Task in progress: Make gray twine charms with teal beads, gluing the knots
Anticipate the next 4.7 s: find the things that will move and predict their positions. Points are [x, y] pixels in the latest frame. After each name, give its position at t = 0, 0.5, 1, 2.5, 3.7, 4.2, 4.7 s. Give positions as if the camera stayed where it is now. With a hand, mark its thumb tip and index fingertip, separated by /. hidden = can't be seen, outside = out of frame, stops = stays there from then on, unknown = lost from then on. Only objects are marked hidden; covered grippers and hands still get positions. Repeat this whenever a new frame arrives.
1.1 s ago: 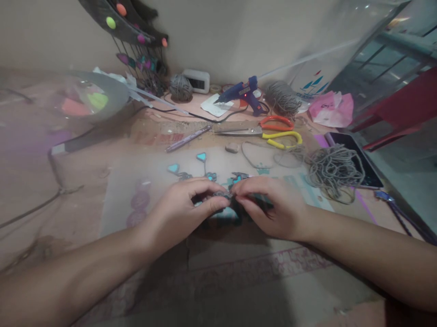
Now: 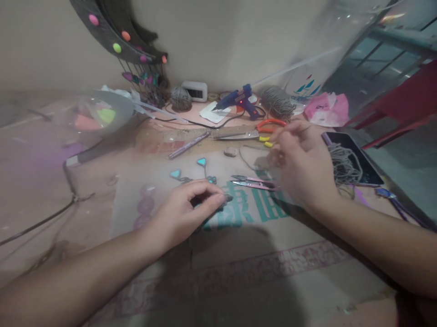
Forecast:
left hand: [225, 195]/[222, 206] [223, 198]/[223, 195] [222, 192]/[223, 183] [224, 196]/[220, 195] stops
right hand: [282, 132]/[287, 136] [227, 197]/[216, 180] [226, 200]/[220, 173] [231, 199]/[216, 171] [246, 191]/[248, 193] unknown

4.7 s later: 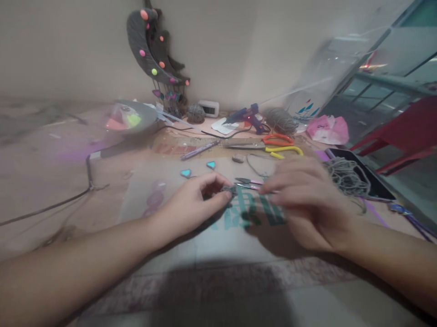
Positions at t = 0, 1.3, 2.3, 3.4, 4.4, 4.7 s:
right hand: [273, 204]/[267, 211] [261, 203]/[247, 205] [257, 192]/[252, 194] [252, 203]/[247, 197] [253, 179]/[247, 173] [261, 193]/[252, 199]

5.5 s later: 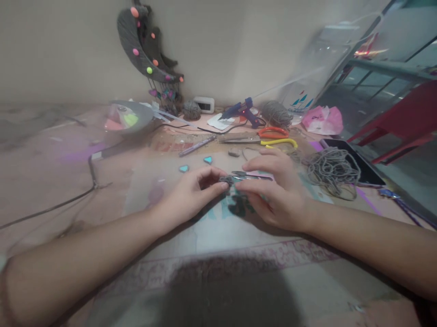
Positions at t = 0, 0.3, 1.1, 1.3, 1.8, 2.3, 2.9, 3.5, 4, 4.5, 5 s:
right hand: [248, 186]/[237, 189] [246, 166]/[241, 167] [250, 176]/[242, 177] [250, 178]/[242, 179] [250, 181]/[241, 181] [251, 177]/[244, 177] [247, 166]/[243, 169] [253, 166]/[248, 169] [251, 169]/[242, 171] [246, 180]/[241, 180] [246, 183]/[240, 180]

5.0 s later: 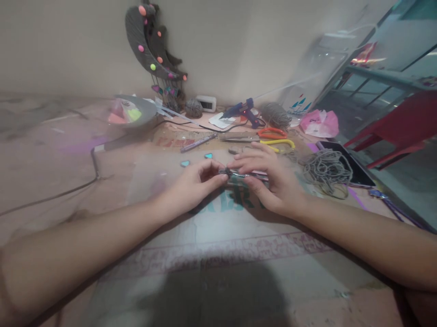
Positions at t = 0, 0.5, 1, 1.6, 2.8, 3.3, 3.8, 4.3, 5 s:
left hand: [229, 177]/[225, 178] [227, 177]/[226, 176] [229, 179]/[228, 180] [231, 183]/[230, 185] [229, 172]/[221, 174] stops
right hand: [245, 178]/[240, 174] [234, 177]/[221, 170] [242, 175]/[237, 170] [235, 178]/[233, 179] [280, 131]/[266, 137] [254, 149]/[258, 143] [251, 156]/[250, 148] [254, 160]/[250, 158] [244, 156]/[246, 161]

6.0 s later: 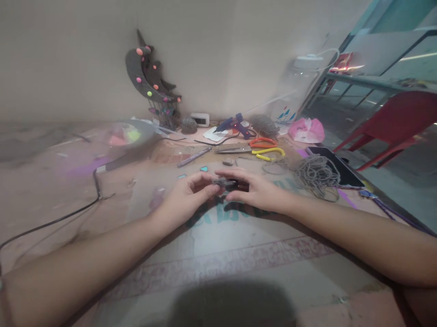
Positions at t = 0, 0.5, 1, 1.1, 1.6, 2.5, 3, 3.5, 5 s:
gray twine charm with teal bead: [221, 183] [229, 178] [230, 184] [230, 186] [232, 187] [214, 183] [216, 181] [219, 183] [226, 179]
left hand: [221, 187]/[219, 186] [222, 187]/[219, 191] [227, 197]/[228, 181] [227, 198]/[230, 187] [226, 200]/[230, 193] [219, 187]/[218, 184] [214, 182]/[216, 181] [198, 168]/[203, 178] [221, 190]/[223, 191]
right hand: [225, 194]/[216, 181] [235, 162]/[239, 168] [234, 175]/[235, 180] [234, 176]/[233, 180] [235, 172]/[234, 176] [219, 181]/[226, 188] [218, 177]/[225, 184] [228, 171]/[232, 180] [228, 169]/[231, 172]

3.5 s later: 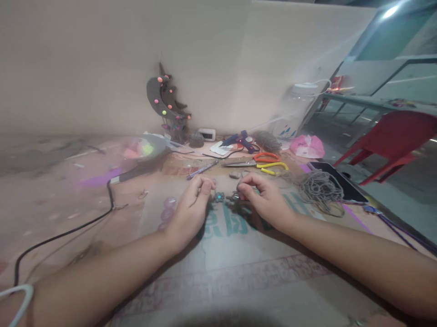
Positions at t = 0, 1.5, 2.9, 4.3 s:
left hand: [210, 182]/[214, 191] [231, 203]/[233, 204] [236, 210]/[239, 207] [232, 200]/[231, 184]
right hand: [238, 185]/[241, 194] [238, 183]/[240, 186] [237, 186]/[238, 189] [254, 185]/[236, 178]

